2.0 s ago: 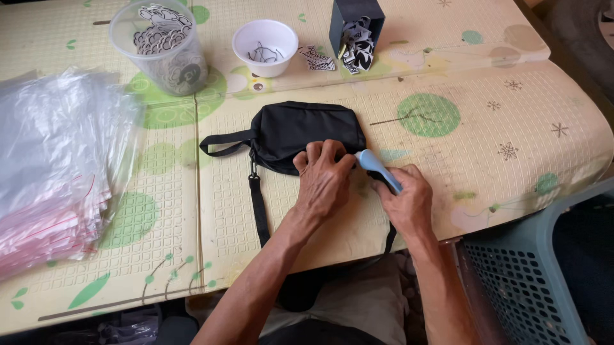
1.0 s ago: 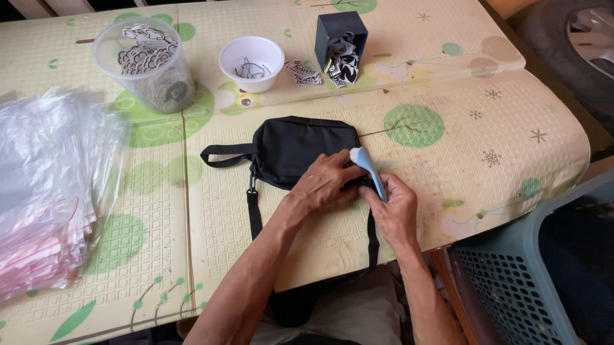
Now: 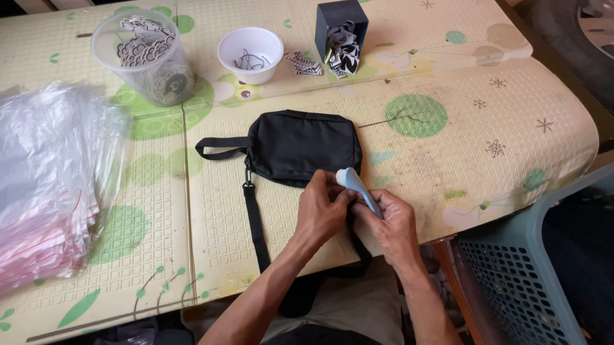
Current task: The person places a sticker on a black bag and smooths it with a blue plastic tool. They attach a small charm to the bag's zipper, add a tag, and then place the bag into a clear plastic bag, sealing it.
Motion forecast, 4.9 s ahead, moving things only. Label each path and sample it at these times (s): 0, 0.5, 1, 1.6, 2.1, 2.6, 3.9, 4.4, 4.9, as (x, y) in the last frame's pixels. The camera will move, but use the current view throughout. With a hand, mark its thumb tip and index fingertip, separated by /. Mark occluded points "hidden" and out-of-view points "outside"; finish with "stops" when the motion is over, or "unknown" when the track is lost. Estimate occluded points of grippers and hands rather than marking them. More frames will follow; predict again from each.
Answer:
black pouch bag with strap: (304, 148) (302, 148) (303, 148) (304, 150) (306, 151) (305, 151) (303, 150) (307, 164) (304, 163)
light blue plastic brush: (358, 187) (368, 187) (373, 191) (374, 191) (372, 198) (394, 197) (382, 190) (354, 186) (347, 179)
left hand: (355, 194)/(340, 182) (353, 207)/(349, 196) (355, 205)/(345, 197) (359, 213)/(351, 197) (359, 211)/(348, 194) (348, 208)/(346, 197) (314, 190)/(315, 171) (324, 170)/(310, 174) (321, 166)/(312, 173)
right hand: (353, 205)/(356, 195) (379, 198)/(366, 185) (377, 203)/(369, 189) (381, 199)/(371, 189) (375, 207)/(367, 193) (399, 210)/(394, 192) (386, 207)/(388, 184) (363, 202)/(355, 179) (352, 188)/(347, 171)

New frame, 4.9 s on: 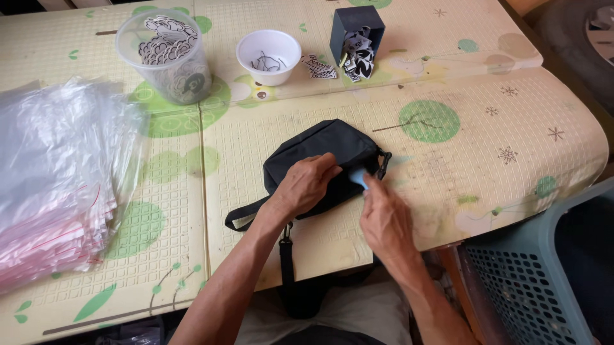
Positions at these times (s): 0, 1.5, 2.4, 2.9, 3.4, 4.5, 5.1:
black pouch bag with strap: (321, 165) (340, 110) (290, 175) stops
light blue plastic brush: (364, 182) (428, 173) (262, 150) (266, 161) (279, 198) (309, 179) (322, 190)
left hand: (339, 168)/(329, 175) (291, 135)/(278, 112) (251, 200)/(234, 197) (252, 197)/(239, 190) (267, 208)/(240, 190) stops
right hand: (369, 191)/(364, 174) (429, 187)/(436, 173) (275, 158)/(260, 147) (279, 171)/(265, 163) (290, 162)/(278, 158) (315, 159)/(302, 155) (329, 187)/(313, 188)

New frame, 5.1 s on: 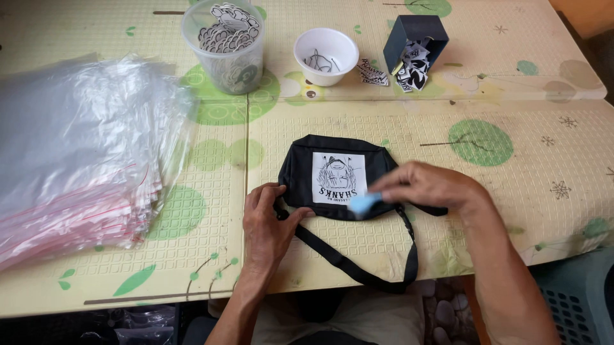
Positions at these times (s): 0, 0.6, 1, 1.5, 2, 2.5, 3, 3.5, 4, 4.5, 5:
light blue plastic brush: (370, 199) (387, 204) (402, 216) (317, 144) (402, 192) (310, 209) (464, 234) (331, 208) (307, 259) (298, 209) (420, 253)
left hand: (314, 210)/(284, 191) (314, 210)/(284, 190) (312, 209)/(285, 189) (314, 210)/(283, 192) (314, 210)/(283, 193) (298, 216)/(283, 191) (313, 213)/(310, 190) (313, 175)/(283, 187) (313, 174)/(282, 185) (313, 174)/(284, 186) (320, 192)/(312, 201)
right hand: (379, 198)/(361, 196) (401, 201)/(384, 201) (417, 212)/(396, 214) (324, 148)/(315, 138) (419, 201)/(403, 193) (323, 224)/(313, 202) (472, 257)/(473, 227) (347, 238)/(334, 209) (327, 273)/(307, 252) (304, 230)/(297, 208) (438, 278)/(426, 250)

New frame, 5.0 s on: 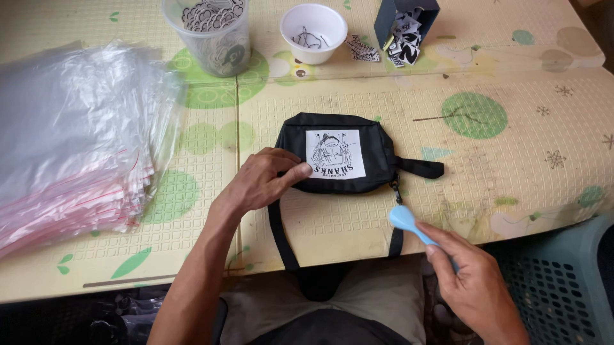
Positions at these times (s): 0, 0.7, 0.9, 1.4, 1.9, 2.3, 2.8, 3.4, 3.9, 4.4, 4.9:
light blue plastic brush: (413, 226) (358, 136) (356, 135) (292, 130) (362, 88) (427, 122) (388, 107) (403, 118) (430, 152) (457, 159) (473, 161)
left hand: (310, 169)/(304, 180) (291, 135)/(290, 126) (307, 150)/(306, 143) (328, 164)/(305, 142) (332, 165)/(306, 142) (379, 128)/(376, 114) (369, 134)/(362, 128) (363, 135)/(354, 123) (368, 131)/(365, 125) (378, 137)/(372, 125) (383, 139)/(375, 123)
right hand: (430, 249)/(418, 223) (370, 153)/(360, 134) (369, 152)/(361, 133) (309, 134)/(292, 131) (375, 99)/(366, 85) (436, 137)/(430, 119) (394, 121)/(386, 106) (411, 135)/(398, 121) (447, 171)/(429, 158) (460, 182)/(455, 159) (471, 187)/(471, 164)

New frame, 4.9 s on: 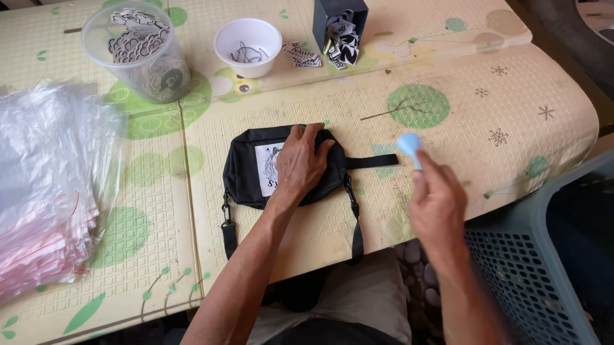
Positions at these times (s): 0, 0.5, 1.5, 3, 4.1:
light blue plastic brush: (413, 152) (450, 135) (422, 135) stops
left hand: (331, 142)/(321, 127) (322, 139)/(314, 117) (261, 181)/(252, 194) (251, 172)/(248, 188) (315, 214)/(299, 192)
right hand: (418, 177)/(415, 155) (451, 159)/(457, 130) (338, 205)/(345, 186) (248, 209)/(243, 213) (346, 224)/(362, 224)

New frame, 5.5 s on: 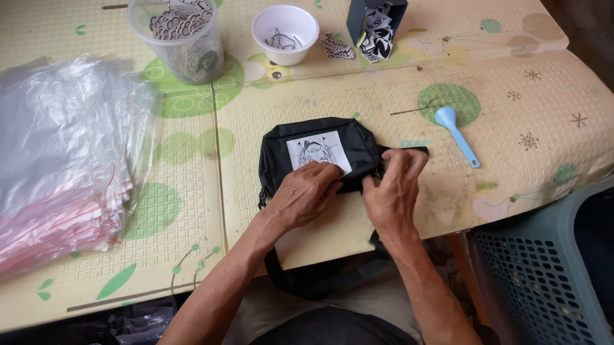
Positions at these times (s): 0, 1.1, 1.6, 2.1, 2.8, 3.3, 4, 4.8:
right hand: (371, 174)/(387, 157) (374, 174)/(385, 152) (361, 186)/(356, 189) (362, 145)/(384, 136) (368, 190)/(376, 187) (369, 153)/(379, 142) (378, 160)/(383, 154) (357, 145)/(368, 131)

